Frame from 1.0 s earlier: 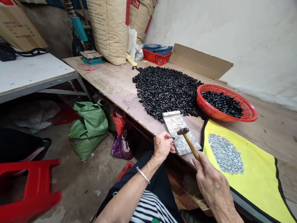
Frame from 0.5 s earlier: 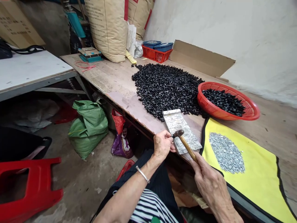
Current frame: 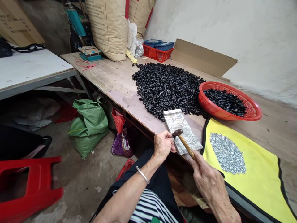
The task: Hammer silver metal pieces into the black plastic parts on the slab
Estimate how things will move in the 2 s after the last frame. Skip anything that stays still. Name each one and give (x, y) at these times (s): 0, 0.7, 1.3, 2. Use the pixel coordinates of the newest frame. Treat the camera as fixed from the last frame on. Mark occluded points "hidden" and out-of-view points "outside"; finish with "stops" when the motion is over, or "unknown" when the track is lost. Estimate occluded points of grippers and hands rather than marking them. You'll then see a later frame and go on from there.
small wooden-handled hammer: (186, 146) (187, 148) (193, 148) (193, 148)

